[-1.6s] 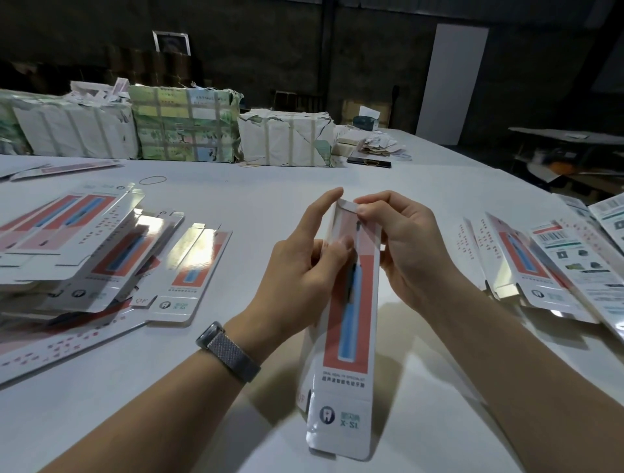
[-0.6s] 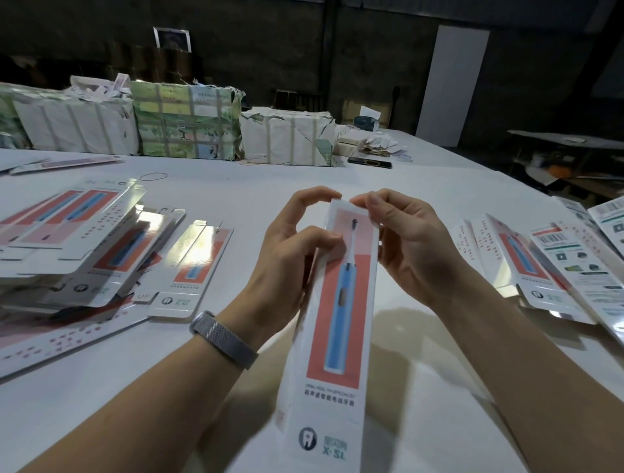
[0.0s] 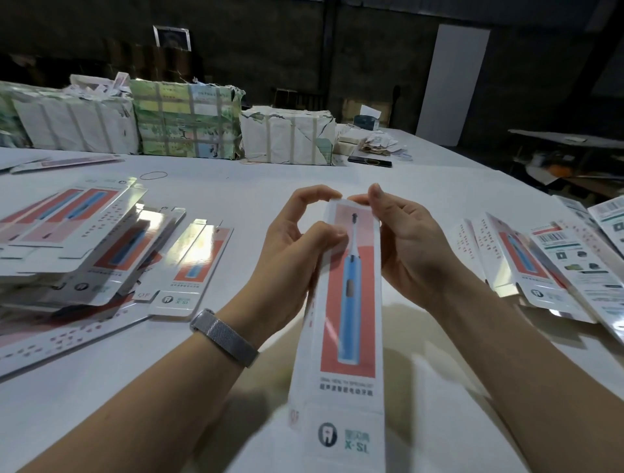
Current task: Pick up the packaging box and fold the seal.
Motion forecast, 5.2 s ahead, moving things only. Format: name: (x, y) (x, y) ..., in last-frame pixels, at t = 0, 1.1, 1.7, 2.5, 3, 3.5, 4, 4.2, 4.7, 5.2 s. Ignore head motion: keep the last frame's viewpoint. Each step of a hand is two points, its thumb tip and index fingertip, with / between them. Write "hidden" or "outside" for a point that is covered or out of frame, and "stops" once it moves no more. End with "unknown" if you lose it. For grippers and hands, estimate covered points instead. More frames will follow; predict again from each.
white and red toothbrush box: (345, 336) (575, 279) (558, 269) stops
white and red toothbrush box: (189, 267) (189, 267) (189, 267) (246, 269) (335, 280) (349, 275) (331, 286) (328, 299) (346, 312) (329, 296)
left hand: (342, 228)/(339, 203) (325, 211)/(345, 196) (298, 238)/(313, 230) (234, 263)/(241, 235) (323, 227)/(322, 191) (349, 221)/(336, 188) (344, 227)/(358, 224) (322, 203)/(370, 239) (350, 212)/(391, 264) (337, 207)/(367, 233)
right hand: (376, 186)/(349, 207) (532, 253)/(546, 255) (331, 217)/(332, 220) (324, 239)/(318, 240) (339, 210)/(349, 188) (364, 196)/(335, 194) (342, 214)/(348, 166) (348, 199)/(351, 181) (363, 192)/(378, 180) (354, 203)/(348, 191)

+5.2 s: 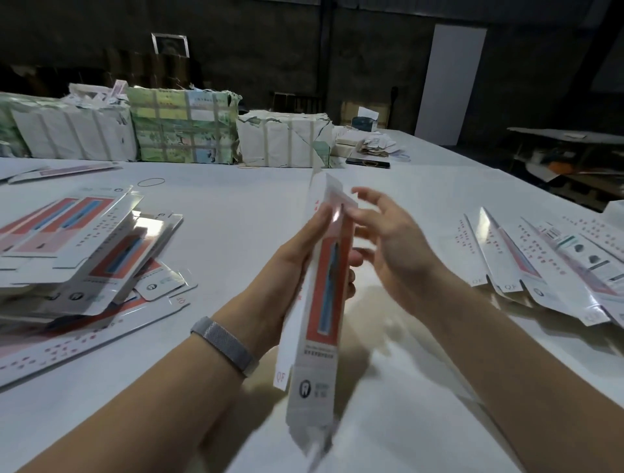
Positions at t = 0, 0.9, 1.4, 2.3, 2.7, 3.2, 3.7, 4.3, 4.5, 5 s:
white and red toothbrush box: (320, 304) (328, 315) (333, 319) (345, 331) (345, 334) (348, 333) (339, 342) (346, 309) (351, 286) (561, 238)
left hand: (330, 211)/(363, 237) (316, 211)/(321, 200) (318, 214)/(322, 201) (339, 226)/(345, 208) (341, 224)/(346, 209) (353, 232)/(344, 193) (340, 224)/(346, 200) (325, 208)/(315, 193) (311, 202)/(289, 187) (322, 208)/(337, 187)
right hand: (349, 206)/(343, 194) (338, 213)/(327, 204) (341, 215)/(340, 202) (346, 213)/(335, 218) (347, 211)/(342, 221) (359, 206)/(352, 209) (369, 190)/(343, 206) (406, 171)/(338, 177) (317, 232)/(314, 193) (509, 198)/(515, 180)

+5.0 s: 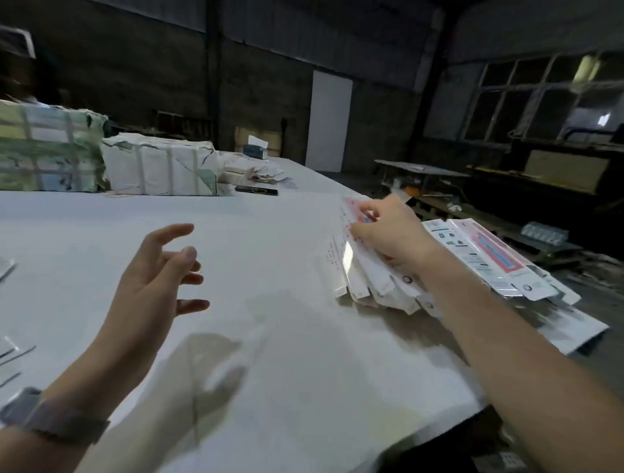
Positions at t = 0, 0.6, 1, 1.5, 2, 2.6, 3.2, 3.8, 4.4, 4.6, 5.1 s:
white and red toothbrush box: (374, 256) (367, 274) stops
white and red toothbrush box: outside outside outside outside (152, 273) (161, 303) (184, 323) (180, 307) (155, 336) (162, 341) (181, 342)
left hand: (186, 244)/(197, 225) (179, 262)/(195, 256) (139, 270)/(152, 256) outside (151, 250)/(153, 214) (156, 241)/(213, 252) (197, 258)/(239, 284) (169, 246)/(166, 221) (159, 263)/(167, 217) (164, 266)/(172, 227) (182, 267)/(168, 215)
right hand: (351, 224)/(357, 210) (216, 250)/(215, 244) (189, 257)/(181, 265) (183, 272)/(169, 276) (197, 228)/(214, 200) (178, 262)/(211, 197) (219, 219)/(247, 219) (206, 234)/(208, 218) (190, 247)/(181, 226) (195, 250)/(182, 230) (209, 257)/(217, 226)

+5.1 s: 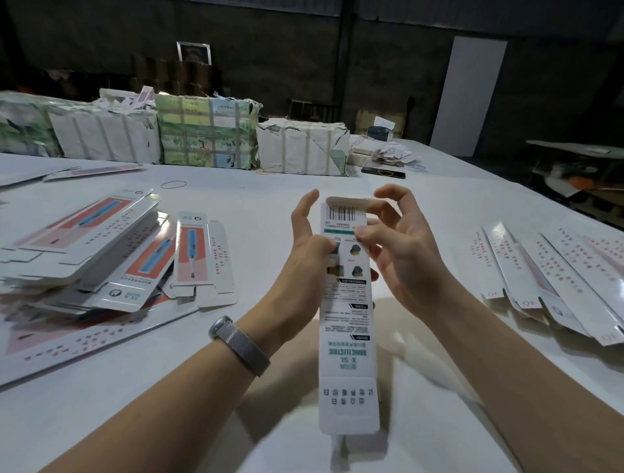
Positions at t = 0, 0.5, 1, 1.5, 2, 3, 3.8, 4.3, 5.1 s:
white and red toothbrush box: (347, 312) (348, 331) (370, 330) (364, 330) (353, 326) (523, 237) (583, 281) stops
white and red toothbrush box: (200, 256) (200, 256) (200, 256) (200, 256) (200, 256) (200, 256) (190, 249) (267, 252) (343, 291)
left hand: (335, 239)/(327, 187) (344, 252)/(347, 213) (361, 245)/(353, 213) (364, 249)/(358, 204) (351, 241)/(353, 204) (312, 195)/(325, 185) (254, 256)/(249, 235) (249, 239)/(261, 194) (335, 208)/(376, 210)
right hand: (360, 233)/(371, 201) (362, 216)/(362, 224) (363, 219)/(355, 217) (380, 207)/(372, 218) (382, 193)/(360, 211) (452, 223)/(460, 186) (311, 253)/(311, 245) (318, 251)/(312, 245) (365, 228)/(362, 190)

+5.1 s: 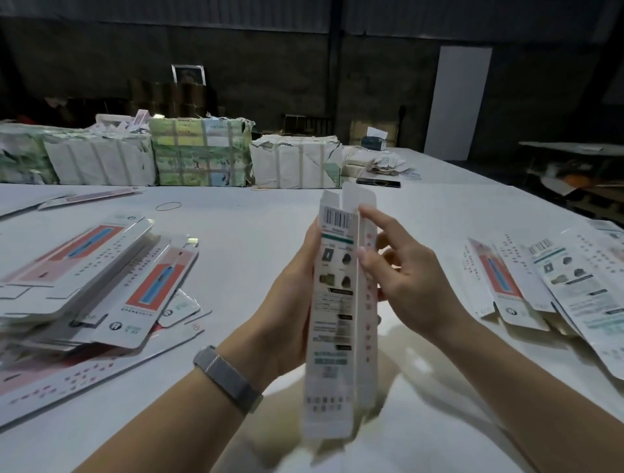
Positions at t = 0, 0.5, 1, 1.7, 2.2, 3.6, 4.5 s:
white and red toothbrush box: (339, 312) (332, 328) (348, 342) (356, 347) (347, 340) (373, 368) (355, 367)
left hand: (326, 228)/(368, 227) (334, 236)/(378, 253) (357, 247)/(403, 290) (354, 250)/(379, 268) (333, 244)/(352, 224) (363, 258)/(370, 228) (347, 250)/(361, 234)
right hand: (358, 245)/(353, 207) (363, 245)/(362, 239) (379, 232)/(392, 254) (377, 225)/(397, 245) (372, 237)/(350, 229) (379, 241)/(370, 251) (389, 217)/(353, 236)

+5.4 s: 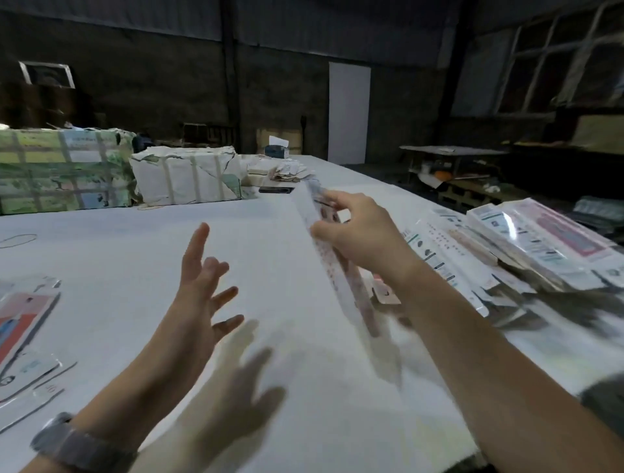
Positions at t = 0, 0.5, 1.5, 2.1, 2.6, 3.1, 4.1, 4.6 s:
white and red toothbrush box: (336, 256) (420, 277) (396, 273) stops
white and red toothbrush box: (15, 332) (15, 332) outside (187, 326) (241, 324) (219, 342) (234, 345) (215, 342)
left hand: (221, 243)/(210, 219) (196, 264)/(225, 268) (70, 283)/(111, 235) (214, 273)/(233, 233) (246, 287)/(210, 230) (213, 254)/(262, 271) (244, 269)/(277, 298) (185, 254)/(259, 278)
right hand: (311, 223)/(319, 186) (382, 245)/(388, 230) (200, 285)/(190, 288) (230, 258)/(237, 207) (276, 216)/(240, 226) (236, 257)/(227, 231) (262, 239)/(257, 260) (239, 257)/(238, 226)

